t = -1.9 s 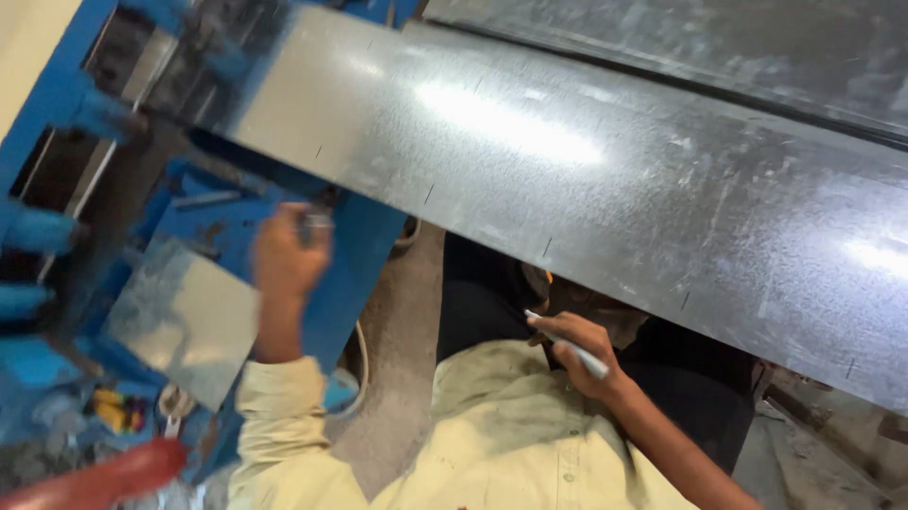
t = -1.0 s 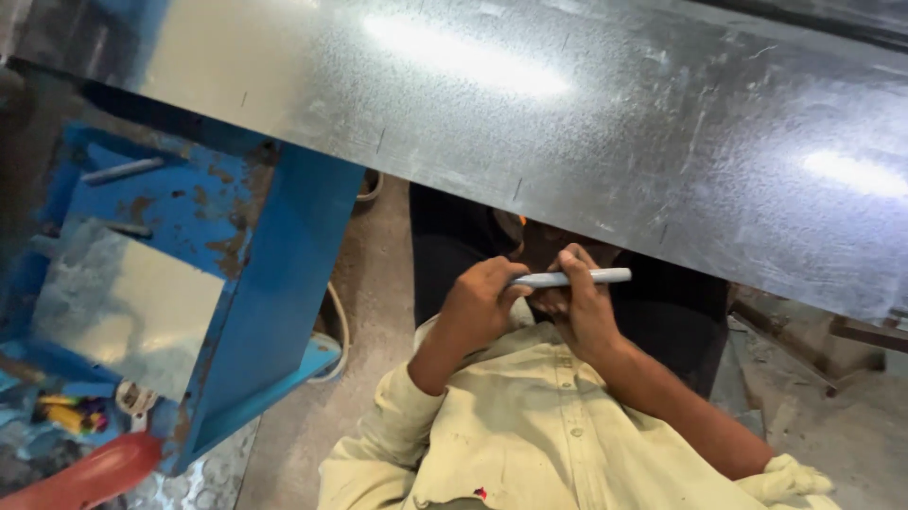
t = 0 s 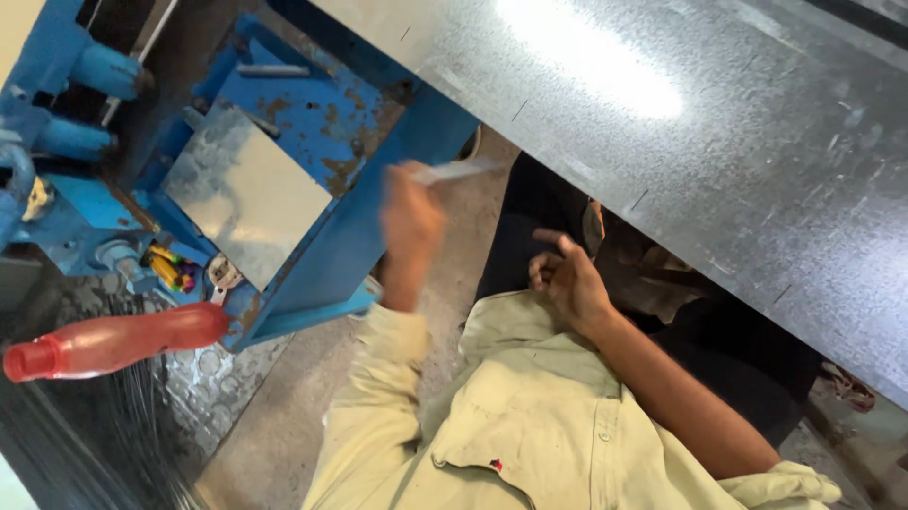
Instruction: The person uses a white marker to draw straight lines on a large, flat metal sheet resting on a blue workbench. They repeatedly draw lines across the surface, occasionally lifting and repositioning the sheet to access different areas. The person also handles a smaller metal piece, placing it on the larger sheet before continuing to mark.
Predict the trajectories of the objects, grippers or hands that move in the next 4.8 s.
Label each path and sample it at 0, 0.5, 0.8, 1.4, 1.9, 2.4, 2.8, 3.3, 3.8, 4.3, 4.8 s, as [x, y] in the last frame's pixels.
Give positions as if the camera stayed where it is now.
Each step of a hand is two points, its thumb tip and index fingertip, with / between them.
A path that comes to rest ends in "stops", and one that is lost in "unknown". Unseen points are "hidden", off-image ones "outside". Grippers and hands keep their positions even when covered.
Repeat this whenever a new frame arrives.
white marker: [454, 171] [326, 80] [301, 89] stops
small marker cap: [445, 206] [332, 140] [275, 107] stops
long metal sheet with tick marks: [695, 120] [695, 120] [715, 134] [695, 167] [678, 184] [823, 261] [907, 292] outside [794, 240] [731, 228] [681, 165]
left hand: [433, 179]/[422, 174] [336, 93]/[314, 83] [505, 140]/[515, 142] [561, 178]/[563, 172] [506, 194]/[528, 191] [450, 112]/[469, 111] [473, 124]/[489, 123] [642, 240]/[644, 249] [572, 261]/[587, 253] [419, 125]/[433, 110] [503, 163]/[503, 151]
right hand: [564, 242]/[540, 236] [621, 216]/[590, 216] [614, 204]/[583, 212] [643, 245]/[618, 250] [787, 380]/[769, 374] [813, 402]/[783, 403] outside/[905, 457] outside [765, 380]/[735, 355] [746, 348]/[731, 354] [808, 393]/[760, 362]

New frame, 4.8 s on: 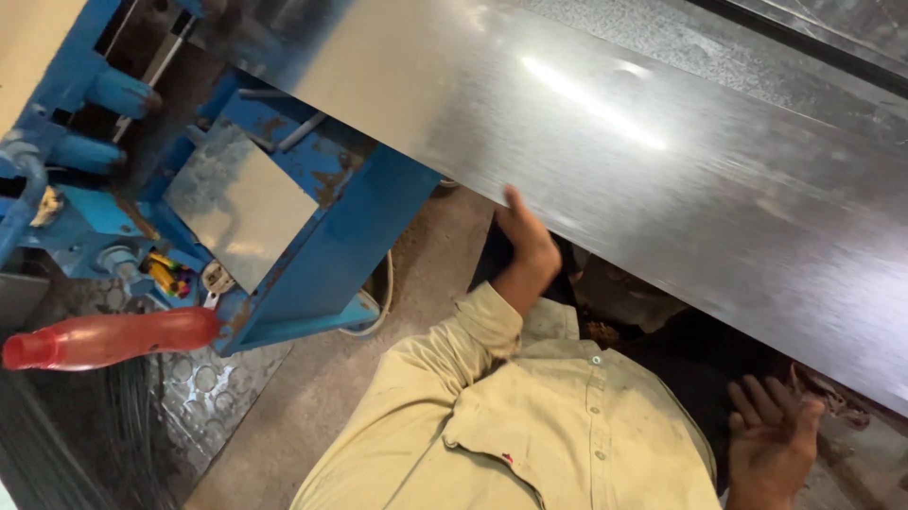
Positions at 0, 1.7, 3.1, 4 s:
long metal sheet with tick marks: [681, 191] [860, 283] outside outside
right hand: [829, 412]/[778, 384] outside [794, 327]/[751, 322] outside

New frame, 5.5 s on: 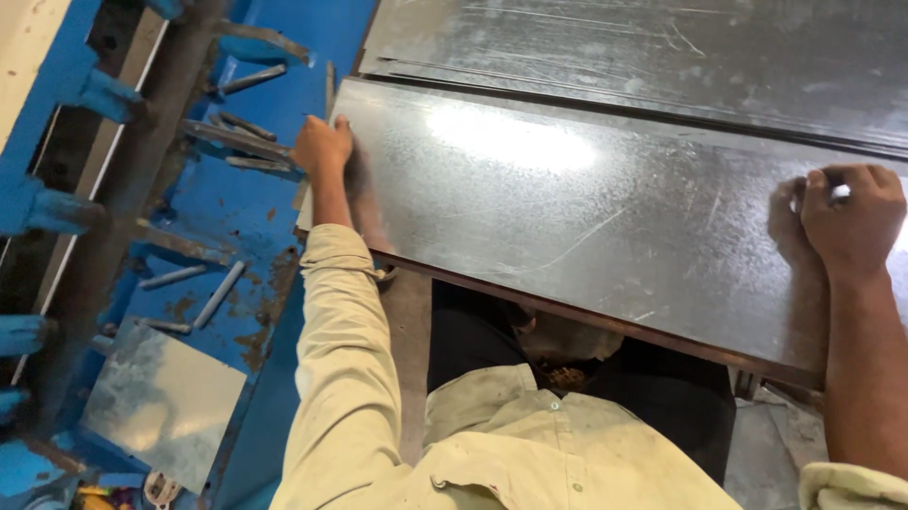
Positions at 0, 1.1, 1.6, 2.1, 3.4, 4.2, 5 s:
white marker: [220, 292] [220, 292] [220, 292] [220, 292] [220, 292] [271, 260] [603, 350]
small marker cap: [203, 317] [203, 317] [203, 317] [203, 317] [203, 317] hidden [213, 295]
long plain metal sheet: [752, 248] [847, 341] hidden hidden [715, 310] stops
small rectangular metal plate: [165, 404] [165, 404] [165, 404] [165, 399] [551, 281] [577, 279] [564, 257]
left hand: [344, 117]/[320, 125] [411, 193]/[382, 185] [463, 249]/[439, 227] [195, 388]/[139, 408] [502, 260]/[490, 235] [275, 287]/[264, 278] [219, 289]/[193, 290]
right hand: [831, 186]/[833, 188] [694, 395]/[713, 380] unknown

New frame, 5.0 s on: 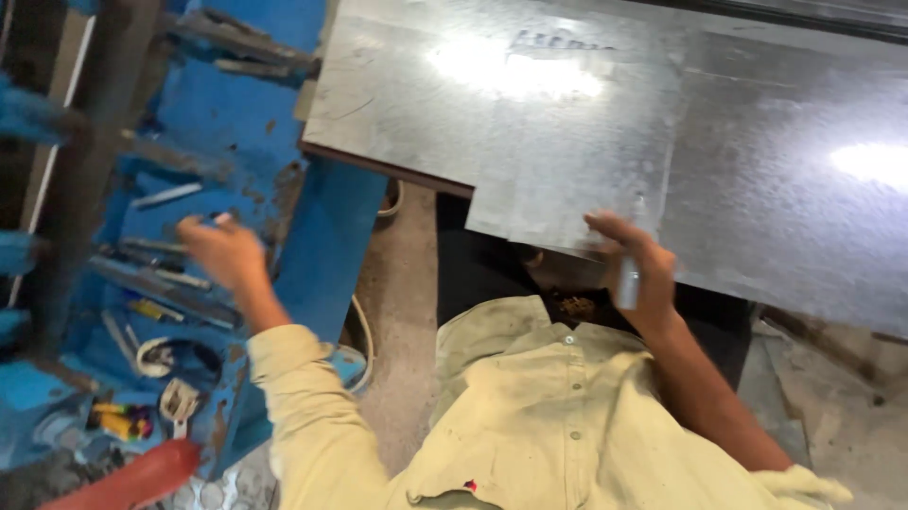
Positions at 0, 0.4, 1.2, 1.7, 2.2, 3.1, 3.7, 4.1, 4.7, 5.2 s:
white marker: [631, 258] [628, 238] [742, 267] [724, 258] [733, 256] [743, 255] [742, 266] [737, 265] [744, 267] [803, 283]
long plain metal sheet: [816, 205] [816, 205] outside outside stops
small rectangular metal plate: [592, 156] [623, 161] [689, 181] [716, 183] [691, 192] [687, 181] [679, 179] [681, 176] [690, 169] [698, 175]
left hand: [227, 214]/[202, 216] [272, 213]/[251, 210] [544, 235]/[540, 255] [584, 275]/[571, 238] [597, 292]/[576, 247] [579, 279]/[556, 240] [575, 277]/[548, 234] [575, 274]/[549, 236] [577, 276]/[550, 232] [569, 271]/[568, 252]
right hand: [604, 243]/[602, 213] [573, 262]/[568, 231] [652, 271]/[643, 260] [658, 296]/[719, 256] [651, 310]/[688, 272] [659, 303]/[712, 269] [683, 304]/[720, 276] [688, 301]/[717, 280] [693, 300]/[726, 281] [716, 313]/[737, 295]

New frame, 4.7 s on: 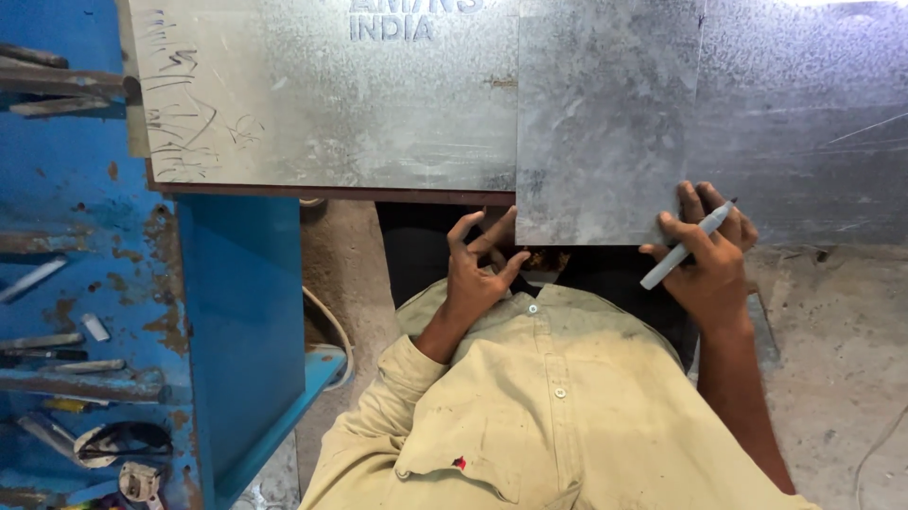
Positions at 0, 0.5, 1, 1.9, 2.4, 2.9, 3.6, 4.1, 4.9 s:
white marker: [688, 245] [704, 257] [698, 258] [747, 66] [733, 49] [732, 19] [734, 254] [727, 250] [808, 228]
small rectangular metal plate: [606, 120] [603, 128] [589, 132] [599, 138] [590, 143] [590, 145] [595, 130] [596, 129] [590, 138]
left hand: [522, 253]/[480, 218] [512, 251]/[505, 233] [511, 247]/[507, 237] [614, 265]/[638, 201] [610, 255]/[624, 206] [603, 251]/[623, 200] [595, 243]/[630, 200] [596, 243]/[631, 200] [515, 243]/[521, 260]
right hand: [639, 246]/[665, 219] [663, 253]/[679, 232] [663, 246]/[670, 240] [724, 37]/[721, 42] [708, 27]/[711, 36] [710, 12]/[711, 21] [709, 223]/[712, 223] [704, 219]/[709, 214] outside

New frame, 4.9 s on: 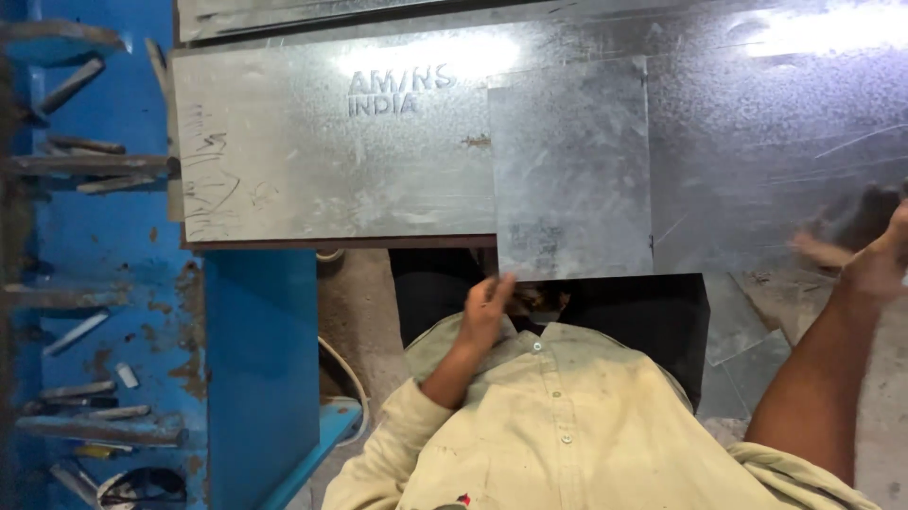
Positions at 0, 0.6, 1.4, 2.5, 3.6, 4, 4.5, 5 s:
white marker: [781, 250] [836, 234] [716, 246] [621, 295] [635, 270] [634, 273] [635, 276] [650, 276]
long plain metal sheet: [816, 156] [840, 161] [777, 164] [766, 137] stops
small rectangular metal plate: [572, 173] [517, 169] [416, 185] [562, 165] [570, 144] stops
left hand: [507, 272]/[514, 289] [458, 263]/[470, 275] [362, 264]/[343, 252] [496, 275]/[481, 222] [502, 253]/[468, 197] [502, 252]/[467, 199] [499, 253]/[464, 204] [498, 255]/[472, 204]
right hand: [903, 206]/[903, 185] [824, 203]/[837, 192] [695, 214]/[702, 201] [603, 265]/[607, 262] [610, 244]/[612, 240] [611, 243]/[612, 244] [607, 246]/[612, 246] [612, 252]/[625, 242]

